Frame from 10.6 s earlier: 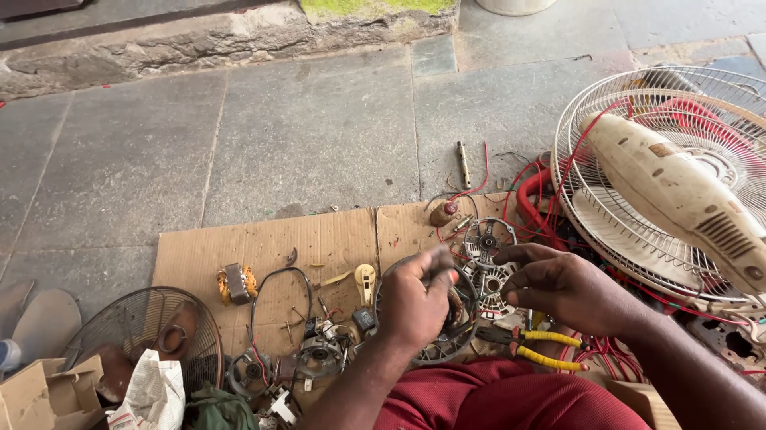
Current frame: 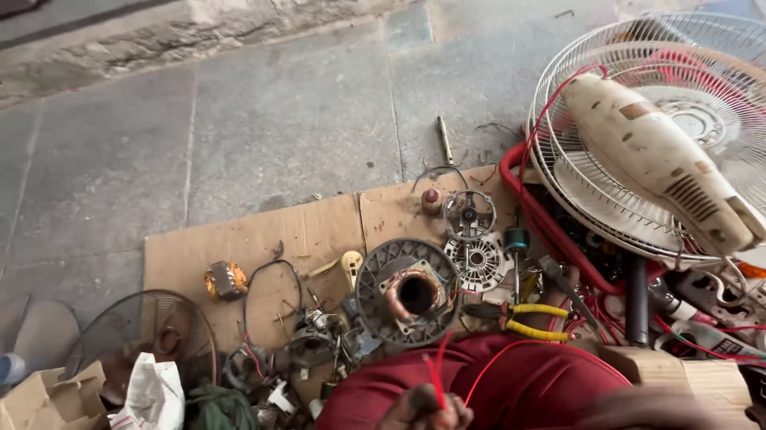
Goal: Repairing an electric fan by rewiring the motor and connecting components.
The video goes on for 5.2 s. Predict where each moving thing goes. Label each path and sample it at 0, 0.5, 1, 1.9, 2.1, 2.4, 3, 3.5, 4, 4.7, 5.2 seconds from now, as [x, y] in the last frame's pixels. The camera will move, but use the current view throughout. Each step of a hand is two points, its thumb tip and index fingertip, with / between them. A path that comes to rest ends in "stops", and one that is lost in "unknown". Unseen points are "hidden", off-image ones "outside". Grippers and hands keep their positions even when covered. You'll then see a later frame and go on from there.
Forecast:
red test lead wire: [437, 380] [446, 364] [484, 354] [480, 344] [481, 344] [486, 344] [484, 346] [489, 352] [478, 343] stops
red looped test lead wire: hidden [494, 373] [561, 331] [532, 338] [532, 338] [532, 337] [560, 341] [556, 348] [559, 334] [547, 331] [568, 331]
left hand: [424, 418]/[433, 408] [456, 396]/[452, 382] [485, 389]/[481, 390] [484, 370]/[480, 374] [484, 368]/[480, 373] [489, 371]/[486, 376] [484, 371]/[480, 375] [487, 379]/[478, 378] [481, 369]/[476, 374] stops

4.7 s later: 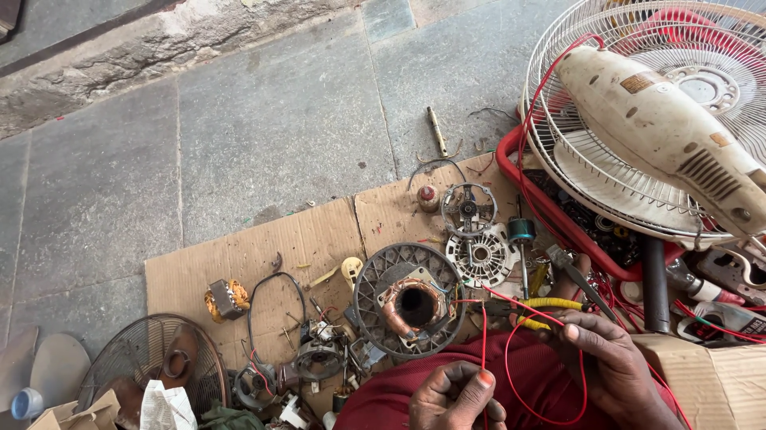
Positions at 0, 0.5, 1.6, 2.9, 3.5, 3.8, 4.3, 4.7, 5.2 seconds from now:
red looped test lead wire: [557, 322] [577, 326] [550, 307] stops
right hand: [575, 331]/[563, 319] [600, 330]/[590, 338] [574, 311]/[561, 297] [575, 312]/[562, 303] [575, 313]/[562, 309] stops

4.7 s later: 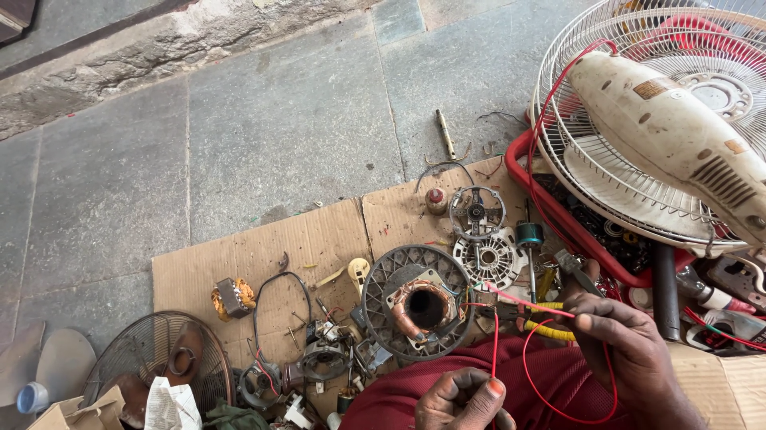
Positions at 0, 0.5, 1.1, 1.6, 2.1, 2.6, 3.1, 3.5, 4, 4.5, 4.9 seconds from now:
red test lead wire: [494, 352] [495, 352] [497, 352] [498, 353] [499, 352] [499, 352] [497, 352] [486, 370] [427, 324] [418, 317] [416, 318]
red looped test lead wire: [566, 314] [560, 316] [569, 329] [538, 324] [532, 333] [528, 337] [526, 339] [628, 301] [581, 336] [570, 333] [568, 334]
left hand: [497, 384]/[488, 384] [496, 383]/[488, 384] [499, 379]/[492, 382] [501, 379]/[494, 383] [500, 379]/[495, 385] [501, 380]/[495, 384] [500, 379]/[494, 383] [477, 405]/[468, 392] [418, 348]/[421, 346] [408, 341]/[412, 341] [408, 340]/[410, 341]
right hand: [588, 321]/[575, 316] [583, 319]/[570, 317] [596, 343]/[591, 334] [559, 339]/[558, 329] [552, 349]/[544, 338] [548, 354]/[541, 338] [546, 356]/[539, 344] [645, 324]/[634, 310] [606, 346]/[598, 333] [592, 345]/[581, 336] [589, 347]/[579, 337]

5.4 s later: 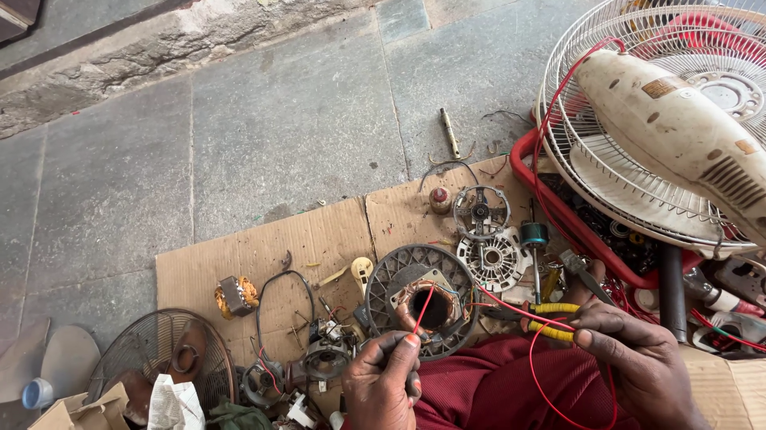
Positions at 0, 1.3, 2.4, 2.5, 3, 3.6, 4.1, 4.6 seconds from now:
red test lead wire: [420, 318] [418, 319] [347, 328] [350, 328] [392, 330] [397, 330] [397, 331] [445, 350]
red looped test lead wire: [567, 327] [569, 332] [594, 311] [593, 312] [585, 328] stops
left hand: [412, 339]/[414, 340] [410, 341]/[412, 342] [347, 359]/[348, 352] [350, 360]/[352, 353] [388, 357]/[389, 355] [392, 357]/[392, 353] [393, 357]/[393, 354] [436, 381]/[435, 376]
right hand: [588, 340]/[576, 331] [590, 341]/[581, 335] [611, 325]/[602, 314] [610, 327]/[600, 316] [601, 339]/[589, 327] stops

